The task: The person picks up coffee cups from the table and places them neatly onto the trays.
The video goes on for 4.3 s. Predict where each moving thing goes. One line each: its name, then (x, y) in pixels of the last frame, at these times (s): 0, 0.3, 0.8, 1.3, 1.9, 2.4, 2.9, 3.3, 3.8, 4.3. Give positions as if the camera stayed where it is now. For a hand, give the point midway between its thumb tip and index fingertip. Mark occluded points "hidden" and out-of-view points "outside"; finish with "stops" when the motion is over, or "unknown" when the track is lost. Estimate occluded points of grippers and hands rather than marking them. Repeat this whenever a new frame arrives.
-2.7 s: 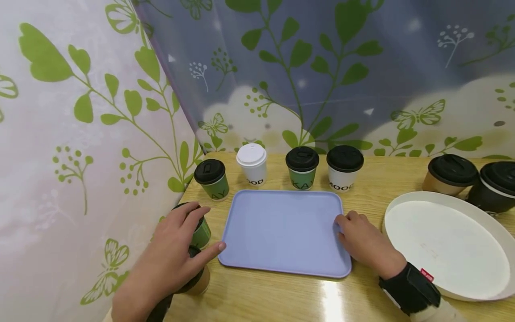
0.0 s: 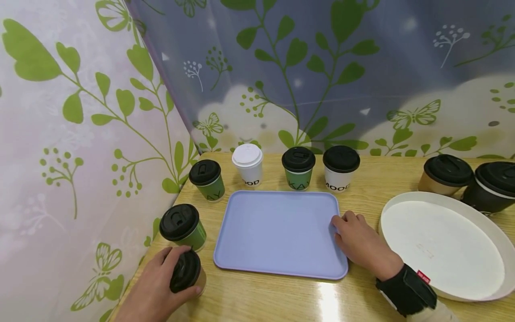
brown paper cup with black lid: (187, 273) (188, 275) (195, 273) (203, 270) (211, 265) (220, 258) (227, 251) (234, 247) (241, 245) (244, 241)
left hand: (201, 262) (203, 262) (212, 262) (221, 257) (227, 253) (235, 247) (242, 242) (248, 240) (255, 238) (257, 234)

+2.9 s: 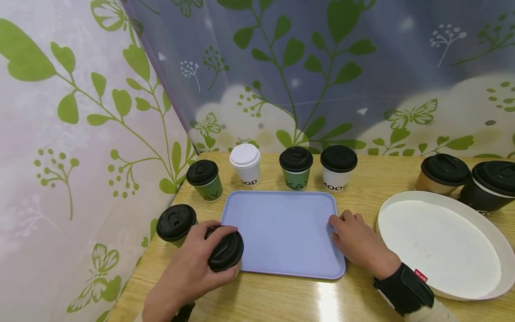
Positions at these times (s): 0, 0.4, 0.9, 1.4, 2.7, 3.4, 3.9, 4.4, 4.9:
brown paper cup with black lid: (224, 251) (231, 248) (237, 245) (240, 241) (248, 227) (260, 221) (260, 218) (251, 211) (249, 217)
left hand: (239, 242) (246, 241) (252, 238) (255, 235) (260, 220) (271, 214) (271, 210) (261, 203) (259, 206)

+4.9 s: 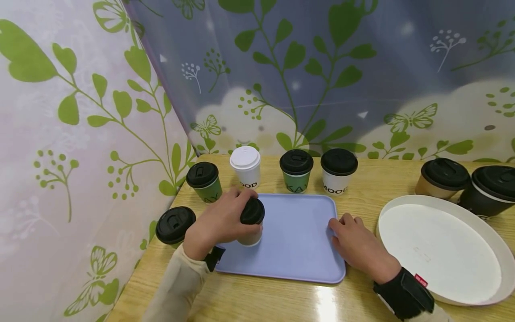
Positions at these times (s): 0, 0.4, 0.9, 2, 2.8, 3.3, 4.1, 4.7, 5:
brown paper cup with black lid: (249, 219) (248, 216) (246, 212) (243, 207) (245, 209) (244, 207) (242, 203) stops
left hand: (260, 209) (258, 206) (256, 202) (253, 198) (254, 200) (253, 197) (251, 193) stops

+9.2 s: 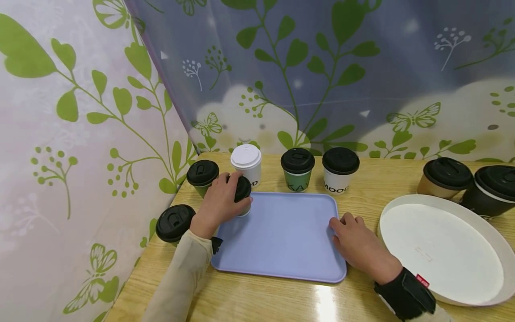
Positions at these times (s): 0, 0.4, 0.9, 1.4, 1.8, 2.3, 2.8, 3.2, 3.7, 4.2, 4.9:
green paper cup with black lid: (177, 226) (177, 226) (177, 226) (177, 226) (177, 226) (182, 229) (185, 226) (192, 221) (203, 220) (212, 220) (217, 230)
left hand: (248, 185) (248, 184) (222, 187) (188, 197) (192, 204) (191, 209) (192, 211) (195, 207) (207, 207) (213, 214) (219, 218)

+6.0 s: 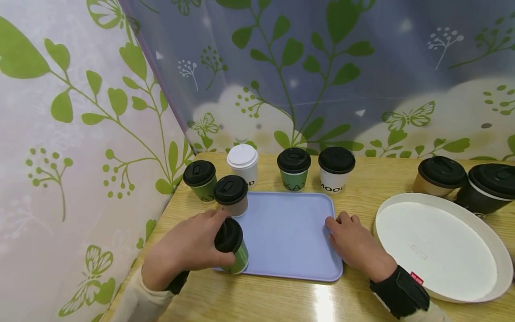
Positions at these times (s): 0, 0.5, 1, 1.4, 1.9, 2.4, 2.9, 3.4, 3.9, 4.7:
green paper cup with black lid: (230, 245) (232, 245) (235, 241) (232, 239) (227, 238) stops

